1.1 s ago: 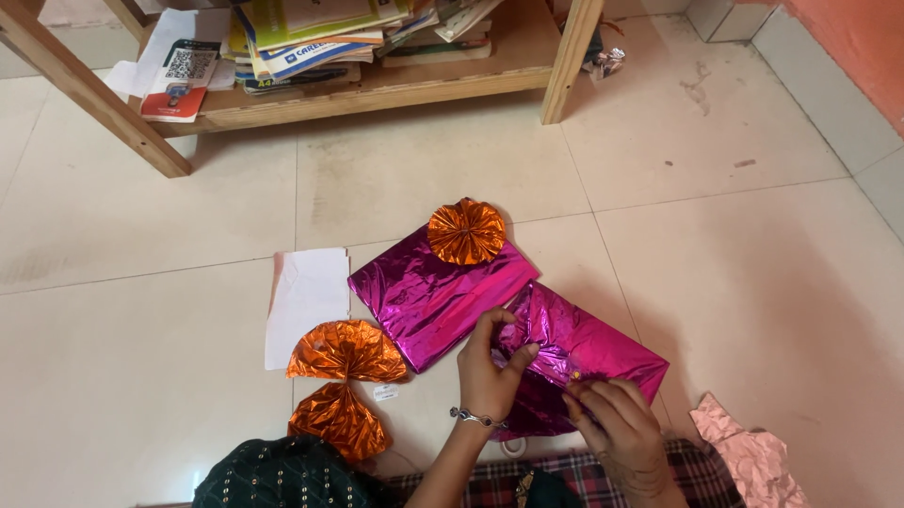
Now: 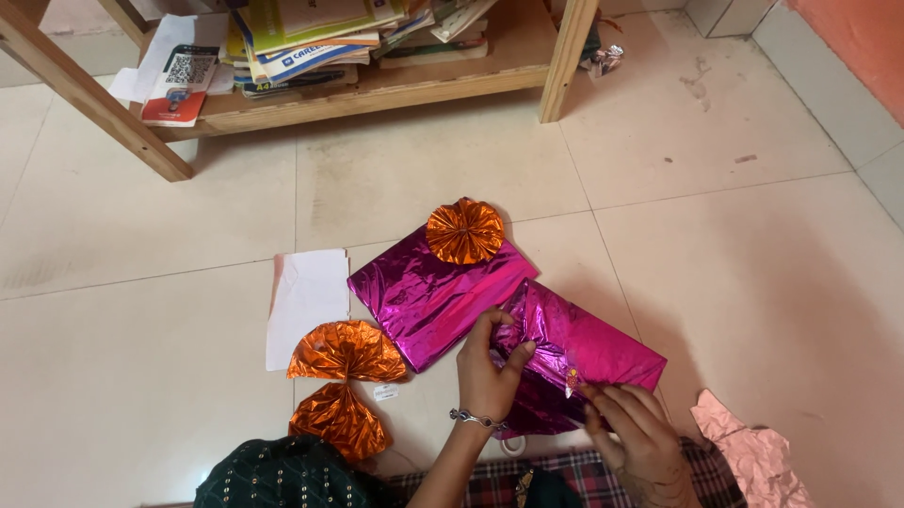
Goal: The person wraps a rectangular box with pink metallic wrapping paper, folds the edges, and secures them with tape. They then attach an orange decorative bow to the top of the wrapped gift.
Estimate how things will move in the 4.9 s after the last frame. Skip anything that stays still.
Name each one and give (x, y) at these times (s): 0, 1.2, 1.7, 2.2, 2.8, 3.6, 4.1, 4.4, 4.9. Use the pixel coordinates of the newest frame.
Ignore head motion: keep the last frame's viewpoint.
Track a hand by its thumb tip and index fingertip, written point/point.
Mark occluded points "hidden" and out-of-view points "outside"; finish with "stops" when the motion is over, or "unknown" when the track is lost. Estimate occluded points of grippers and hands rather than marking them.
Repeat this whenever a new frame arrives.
small roll of tape: (513, 444) (513, 444) (513, 444) (513, 444) (513, 444) (516, 452) (509, 462) stops
left hand: (532, 346)/(510, 321) (522, 383)/(543, 351) (533, 374)/(545, 359) (533, 367)/(547, 353) (536, 367)/(549, 354) (512, 463)/(514, 443) (497, 451)/(492, 430) (507, 501)/(508, 451) (509, 490)/(513, 441)
right hand: (590, 414)/(596, 392) (582, 409)/(587, 380) (597, 406)/(583, 374) (585, 392)/(567, 369) (587, 396)/(568, 369) (589, 393)/(566, 363) stops

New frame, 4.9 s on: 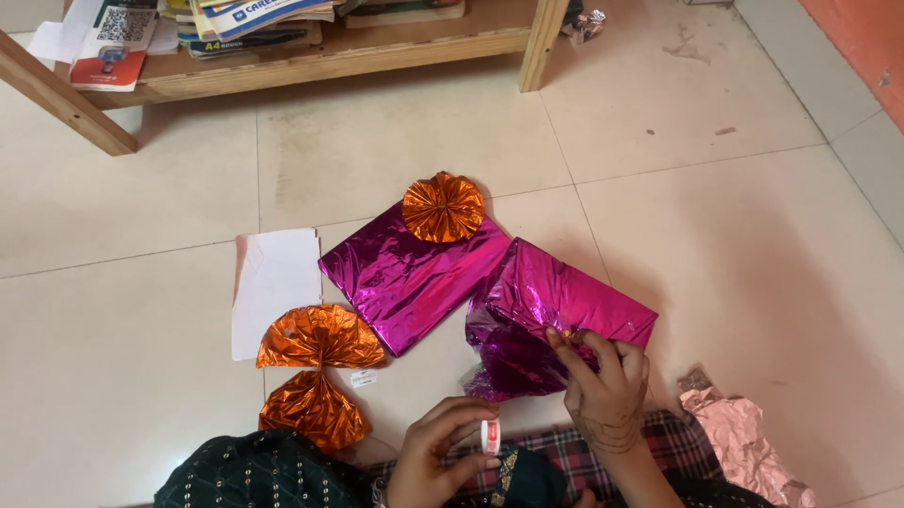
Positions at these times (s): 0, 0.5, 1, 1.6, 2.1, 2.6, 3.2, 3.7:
small roll of tape: (490, 436) (491, 433) (476, 417) (471, 410) (474, 427) (458, 428) (471, 417) (478, 426)
left hand: (492, 463)/(496, 414) (499, 459)/(495, 410) (453, 405)/(475, 390) (444, 399)/(472, 402) (444, 411)/(474, 423) (435, 405)/(466, 425) (458, 406)/(490, 418) (470, 431)/(497, 427)

